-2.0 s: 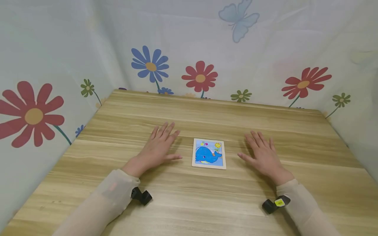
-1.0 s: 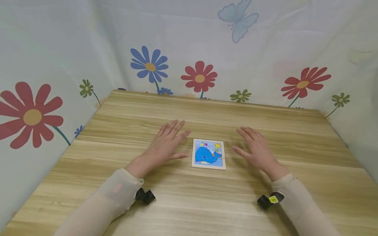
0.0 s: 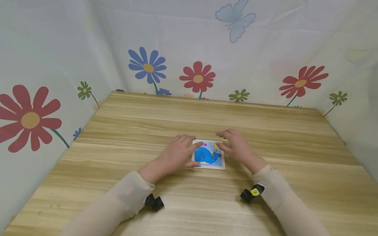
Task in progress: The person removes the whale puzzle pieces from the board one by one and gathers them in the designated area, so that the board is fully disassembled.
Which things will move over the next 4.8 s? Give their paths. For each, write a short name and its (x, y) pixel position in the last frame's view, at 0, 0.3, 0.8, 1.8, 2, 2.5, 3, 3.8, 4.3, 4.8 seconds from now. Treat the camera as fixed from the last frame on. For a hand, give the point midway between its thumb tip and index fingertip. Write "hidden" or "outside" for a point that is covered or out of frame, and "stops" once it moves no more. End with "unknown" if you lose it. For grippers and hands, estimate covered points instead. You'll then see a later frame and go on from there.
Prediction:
left hand: (198, 153) (200, 157) (203, 164) (205, 169) stops
right hand: (212, 139) (207, 140) (201, 141) (198, 144) (198, 144) (198, 144) (197, 144) (198, 143) (199, 141) (200, 138)

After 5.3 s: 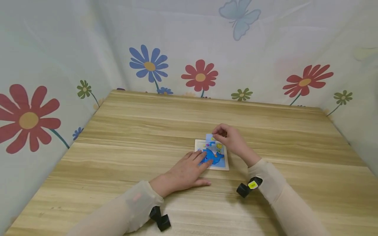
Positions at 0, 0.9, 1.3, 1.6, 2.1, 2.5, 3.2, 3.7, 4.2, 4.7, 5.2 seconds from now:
pale blue corner puzzle piece: (210, 138) (230, 142) (232, 144) (234, 145) stops
right hand: (209, 135) (228, 137) (230, 140) (232, 141) (232, 141) (233, 140) (226, 136) (217, 137) (207, 142) (202, 145) (202, 145)

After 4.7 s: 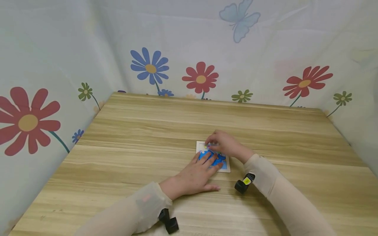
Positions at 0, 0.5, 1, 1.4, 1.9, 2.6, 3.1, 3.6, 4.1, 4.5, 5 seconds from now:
puzzle piece with pink fish: (210, 147) (210, 147) (212, 147) (212, 146) (214, 147) (222, 142) (234, 142) (242, 144) (248, 146) stops
right hand: (203, 146) (204, 146) (204, 145) (205, 145) (205, 142) (215, 136) (225, 136) (232, 137) (238, 140) stops

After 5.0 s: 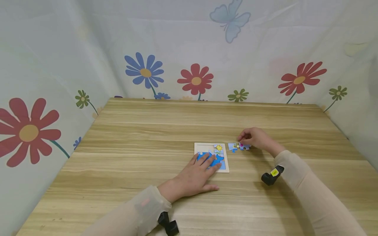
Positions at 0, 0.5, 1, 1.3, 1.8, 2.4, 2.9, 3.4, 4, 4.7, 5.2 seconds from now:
corner puzzle piece with yellow sun: (219, 148) (219, 148) (219, 148) (219, 148) (219, 148) (220, 148) (220, 148) (221, 147) (231, 141) (241, 138) (249, 140)
right hand: (235, 141) (234, 138) (229, 135) (223, 138) (217, 144) (216, 146) (217, 145) (219, 143) (228, 136) (237, 135) (244, 135)

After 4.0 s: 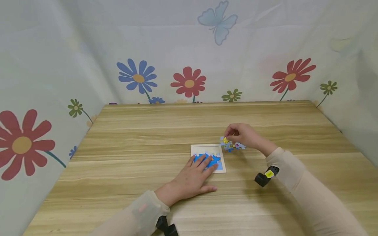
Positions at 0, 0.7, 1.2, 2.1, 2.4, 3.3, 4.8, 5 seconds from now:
corner puzzle piece with yellow sun: (226, 141) (235, 138) (243, 139) (250, 142) (250, 144) (249, 145) hidden hidden
right hand: (222, 137) (231, 134) (238, 134) (244, 137) (244, 139) (245, 141) (229, 139) (223, 143)

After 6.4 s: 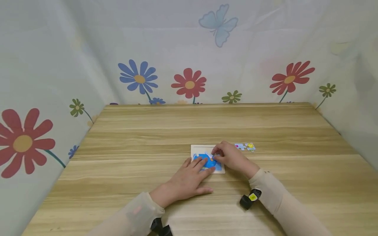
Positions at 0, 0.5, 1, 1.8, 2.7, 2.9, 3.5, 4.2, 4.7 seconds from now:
puzzle piece with blue whale tail: (216, 158) (216, 158) (216, 158) (221, 153) (240, 148) (243, 149) (251, 151) (254, 156) (256, 157)
right hand: (209, 155) (209, 154) (209, 153) (216, 148) (233, 143) (235, 143) (242, 146) (246, 151) (247, 153)

